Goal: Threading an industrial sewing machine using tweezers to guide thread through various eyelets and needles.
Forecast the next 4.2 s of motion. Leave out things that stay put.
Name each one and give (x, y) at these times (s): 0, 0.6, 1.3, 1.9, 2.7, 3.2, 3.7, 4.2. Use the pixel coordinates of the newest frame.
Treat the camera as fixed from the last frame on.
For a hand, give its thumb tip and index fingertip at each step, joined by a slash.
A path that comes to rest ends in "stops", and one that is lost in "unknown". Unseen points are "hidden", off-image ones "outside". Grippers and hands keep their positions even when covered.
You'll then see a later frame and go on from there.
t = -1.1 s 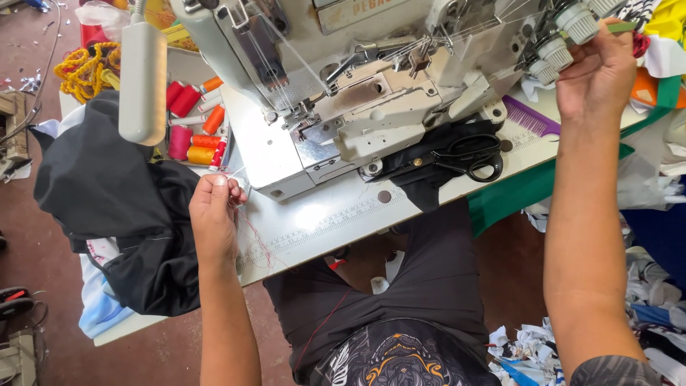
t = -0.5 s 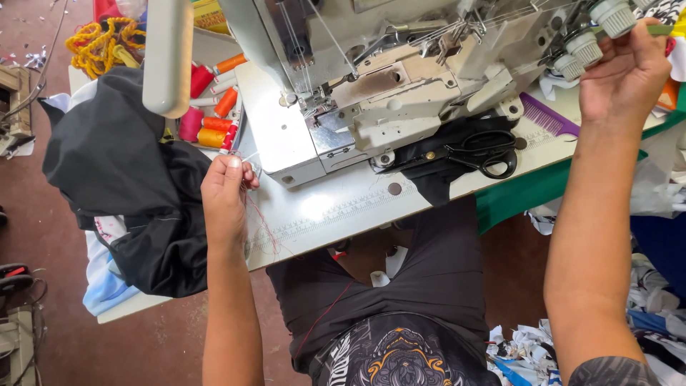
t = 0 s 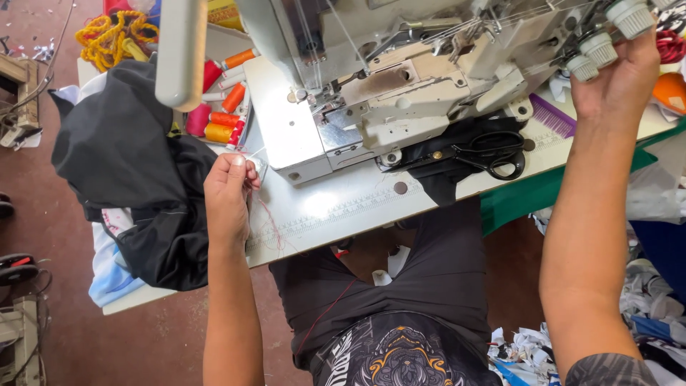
black scissors: (476, 153) (476, 153) (471, 149) (358, 257) (470, 180) (455, 171) (438, 159) (438, 159)
white thread end: (255, 153) (246, 140) (252, 165) (258, 176) hidden hidden hidden hidden
tangled red thread: (268, 220) (231, 238) (180, 264) (180, 264) (180, 264) (180, 264) (230, 284) outside
left hand: (239, 157)/(246, 168) (246, 148)/(250, 147) (243, 175)/(250, 186) (250, 184)/(254, 197) (245, 363)/(248, 370) (216, 342)/(216, 336) (240, 276)/(242, 286) outside
right hand: (637, 15)/(620, 4) (506, 180)/(480, 158) (508, 161)/(488, 138) (388, 280)/(381, 285) (499, 213)/(483, 187) unknown

